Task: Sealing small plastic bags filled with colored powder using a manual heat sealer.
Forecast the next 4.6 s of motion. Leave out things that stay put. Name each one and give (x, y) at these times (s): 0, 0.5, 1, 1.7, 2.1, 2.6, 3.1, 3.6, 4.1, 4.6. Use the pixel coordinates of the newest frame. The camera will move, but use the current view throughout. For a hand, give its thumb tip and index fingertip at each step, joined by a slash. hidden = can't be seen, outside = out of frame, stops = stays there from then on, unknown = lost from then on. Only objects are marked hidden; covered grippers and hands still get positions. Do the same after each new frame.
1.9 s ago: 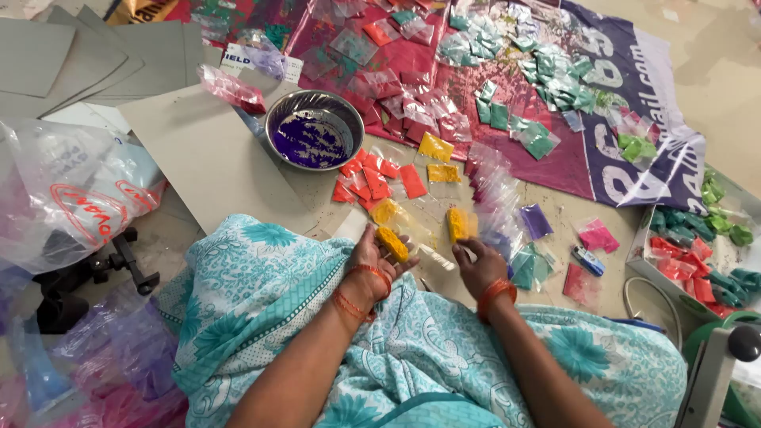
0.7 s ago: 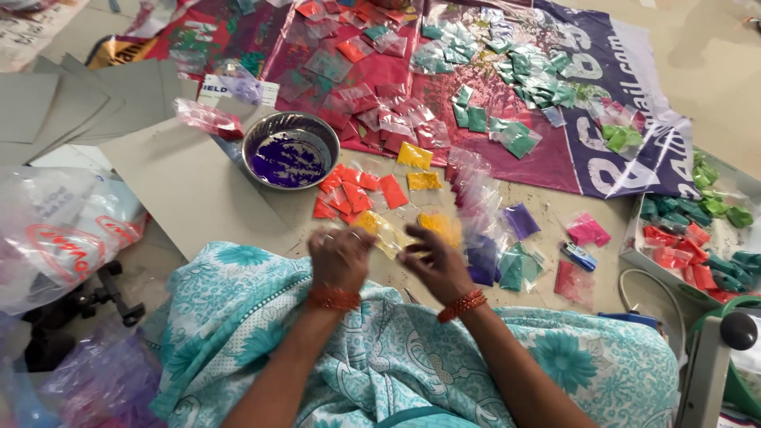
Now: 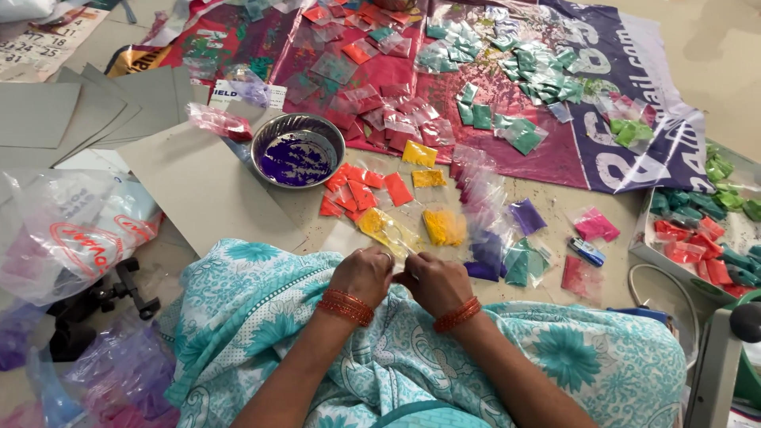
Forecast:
long yellow-stained plastic bag: (384, 231) (384, 231) (384, 231) (384, 231) (384, 231) (387, 226) (378, 238) (398, 242) (388, 240) (398, 233)
small clear pouch for yellow powder: (397, 269) (399, 264) (341, 247) (347, 247) (347, 246) (347, 243) (353, 247) (360, 251) (368, 251) (356, 241)
metal spoon: (414, 257) (414, 257) (414, 257) (408, 246) (435, 251) (424, 290) stops
left hand: (393, 270)/(388, 269) (410, 250)/(404, 249) (315, 223)/(332, 232) (315, 228)/(334, 236) (315, 228)/(334, 236) (319, 228)/(338, 236) (329, 227)/(350, 233) (341, 229)/(359, 239) (349, 225)/(371, 238) (332, 222)/(353, 231)
right hand: (396, 277)/(412, 273) (392, 293)/(403, 280) (418, 248)/(421, 246) (417, 251)/(422, 251) (457, 254)/(460, 251) (418, 233)/(420, 219) (395, 216)/(399, 224) (400, 259)/(400, 236) (407, 237)/(407, 229) (418, 221)/(417, 205)

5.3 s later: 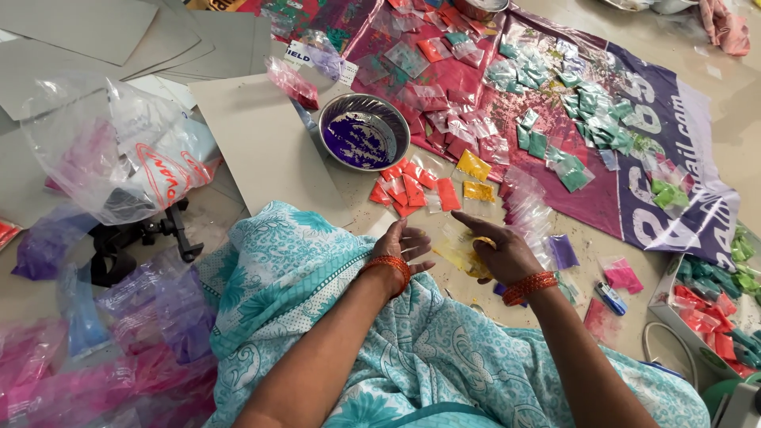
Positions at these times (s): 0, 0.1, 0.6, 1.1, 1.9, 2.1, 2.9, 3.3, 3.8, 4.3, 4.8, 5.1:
long yellow-stained plastic bag: (460, 252) (460, 254) (457, 259) (455, 258) (455, 262) (455, 259) (443, 227) (443, 237) (451, 245) (457, 241) (466, 242) (467, 243)
small clear pouch for yellow powder: (414, 244) (415, 244) (419, 246) (420, 245) (427, 244) (429, 250) (427, 243) (427, 249) (428, 249) (432, 250) stops
left hand: (402, 219)/(417, 233) (404, 220)/(419, 235) (408, 221)/(424, 237) (410, 219)/(425, 235) (417, 222)/(430, 236) (425, 225)/(434, 242) (412, 223)/(436, 224) (413, 224)/(434, 229) (413, 225)/(430, 235) (417, 227)/(437, 238) (426, 224)/(443, 238) (430, 231)/(437, 236)
right hand: (479, 246)/(456, 214) (478, 247)/(456, 220) (473, 252)/(457, 244) (464, 250)/(467, 245) (466, 253)/(457, 244) (461, 251)/(460, 240) (517, 211)/(541, 172) (488, 239)/(500, 213) (477, 236)/(480, 247) (493, 229)/(492, 235) (503, 230)/(501, 235) (505, 230)/(504, 236)

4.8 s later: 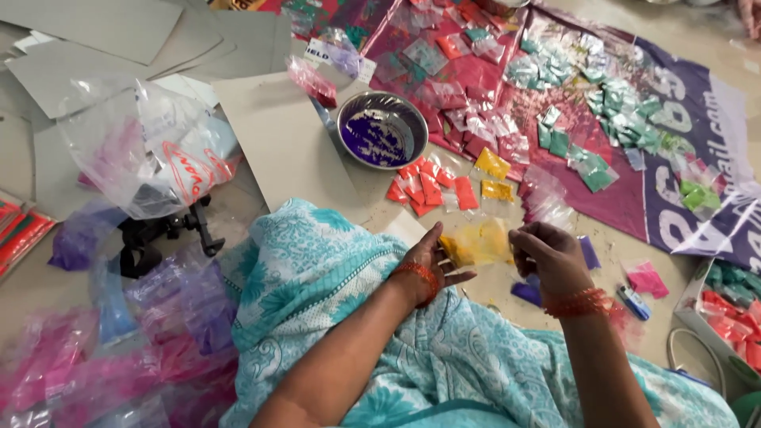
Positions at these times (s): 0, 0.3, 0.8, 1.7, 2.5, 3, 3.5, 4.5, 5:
long yellow-stained plastic bag: (478, 243) (479, 243) (478, 238) (472, 223) (482, 223) (488, 223) (492, 222) outside (303, 30)
small clear pouch for yellow powder: (448, 250) (448, 253) (444, 246) (445, 237) (447, 237) (445, 237) (442, 234) (433, 228) (443, 239)
left hand: (438, 224)/(456, 238) (442, 231)/(449, 236) (448, 231)/(450, 231) (428, 218)/(453, 224) (426, 221)/(451, 223) (423, 220)/(448, 224) (421, 218)/(447, 221) (417, 220)/(423, 217) (423, 223)/(439, 221)
right hand: (517, 231)/(514, 236) (519, 231)/(517, 236) (526, 227)/(525, 235) (496, 231)/(502, 224) (512, 233)/(520, 227) (517, 232)/(521, 224) (522, 232)/(529, 220) (480, 100)/(464, 110) (465, 237)/(469, 237)

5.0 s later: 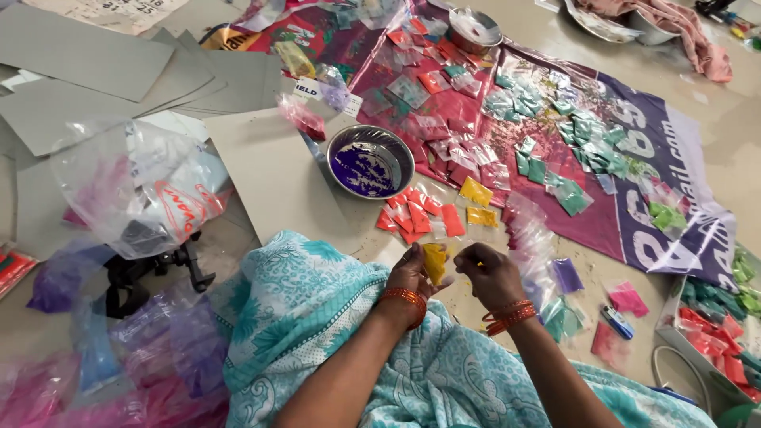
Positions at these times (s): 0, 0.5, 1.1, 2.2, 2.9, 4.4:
small clear pouch for yellow powder: (435, 262) (463, 270) (472, 309) (449, 281) (484, 268) hidden
stack of yellow powder packets: (490, 268) (490, 268) (490, 268) (490, 268) (494, 268) (467, 247)
flat yellow powder packet: (482, 216) (482, 216) (482, 216) (482, 216) (482, 216) (424, 200)
pile of orange powder packets: (415, 215) (415, 215) (415, 215) (415, 215) (415, 215) (370, 217)
left hand: (416, 246)/(430, 244) (441, 280)/(432, 286) (480, 314)/(475, 277) (456, 261)/(459, 262) (476, 260)/(477, 253) (421, 215)/(430, 190)
right hand: (457, 260)/(460, 261) (479, 262)/(482, 262) (495, 295)/(489, 294) (512, 265)/(536, 273) (501, 273)/(508, 275) (481, 248)/(479, 249)

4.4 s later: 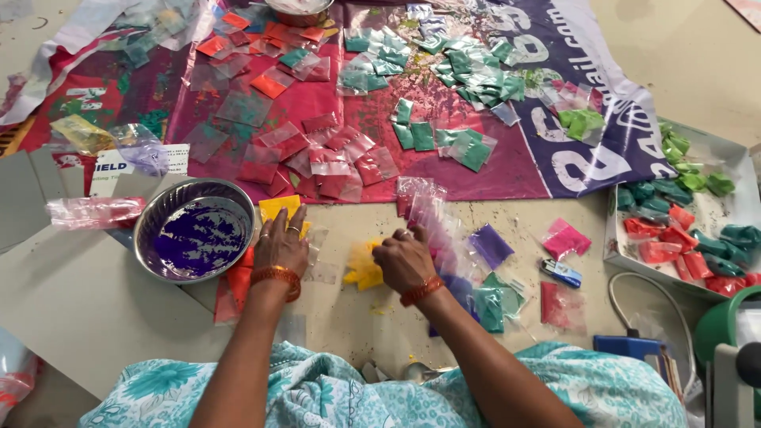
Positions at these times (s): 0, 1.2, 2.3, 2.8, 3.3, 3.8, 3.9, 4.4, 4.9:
stack of yellow powder packets: (365, 266) (364, 240) stops
blue manual heat sealer: (696, 380) (696, 380) (621, 288) (631, 286) stops
bunch of purple powder packets: (458, 297) (458, 297) (458, 297) (458, 297) (443, 234) (465, 210) stops
bunch of teal powder packets: (498, 303) (498, 303) (498, 303) (498, 303) (498, 303) (498, 303) (498, 303) (480, 274) (478, 257)
bunch of magenta powder packets: (428, 214) (428, 214) (428, 214) (428, 214) (418, 200) (413, 189) stops
pile of orange powder packets: (238, 283) (248, 261) stops
left hand: (306, 243)/(304, 209) (367, 311)/(356, 309) (360, 320)/(365, 281) (419, 331)/(423, 325) (427, 264)/(440, 260) (440, 252)/(450, 246) (441, 260)/(449, 254) (443, 300)/(445, 287) (394, 338)/(399, 327)
right hand: (382, 259)/(380, 261) (689, 292)/(741, 296) (638, 269)/(658, 272) (486, 321)/(474, 320) (458, 259)/(455, 253) (513, 212)/(509, 208) (510, 233)/(517, 228) (484, 281)/(496, 256) (485, 256)/(487, 236)

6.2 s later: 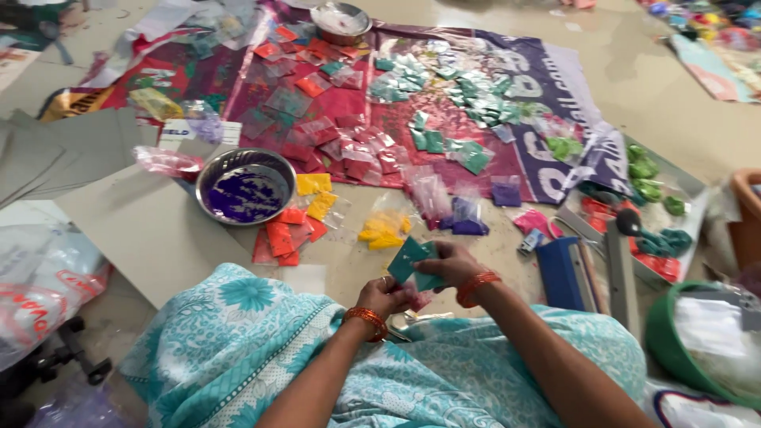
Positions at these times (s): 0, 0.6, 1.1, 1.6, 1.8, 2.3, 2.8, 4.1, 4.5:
blue manual heat sealer: (592, 279) (592, 279) (592, 279) (592, 279) (592, 279) (592, 279) (592, 279) (599, 262) (595, 249)
bunch of teal powder packets: (415, 263) (504, 272) (513, 258) (461, 250) (445, 253) (430, 246) (432, 256) (447, 127) (447, 127)
red-stained powder pouch: (410, 295) (364, 240) (234, 176) (240, 172) stops
left hand: (409, 291)/(408, 289) (354, 237)/(355, 236) (237, 171)/(233, 171) (426, 243)/(418, 233) (426, 248)/(426, 247) (403, 249)/(403, 247) (411, 259)/(410, 258) (404, 271)/(397, 265) (406, 271)/(399, 264)
right hand: (419, 265)/(420, 258) (503, 274)/(507, 260) (516, 265)/(528, 252) (468, 254)/(465, 247) (454, 254)/(449, 249) (456, 243)/(444, 242) (455, 241)/(441, 242) (613, 212)/(637, 220) (591, 216)/(632, 188)

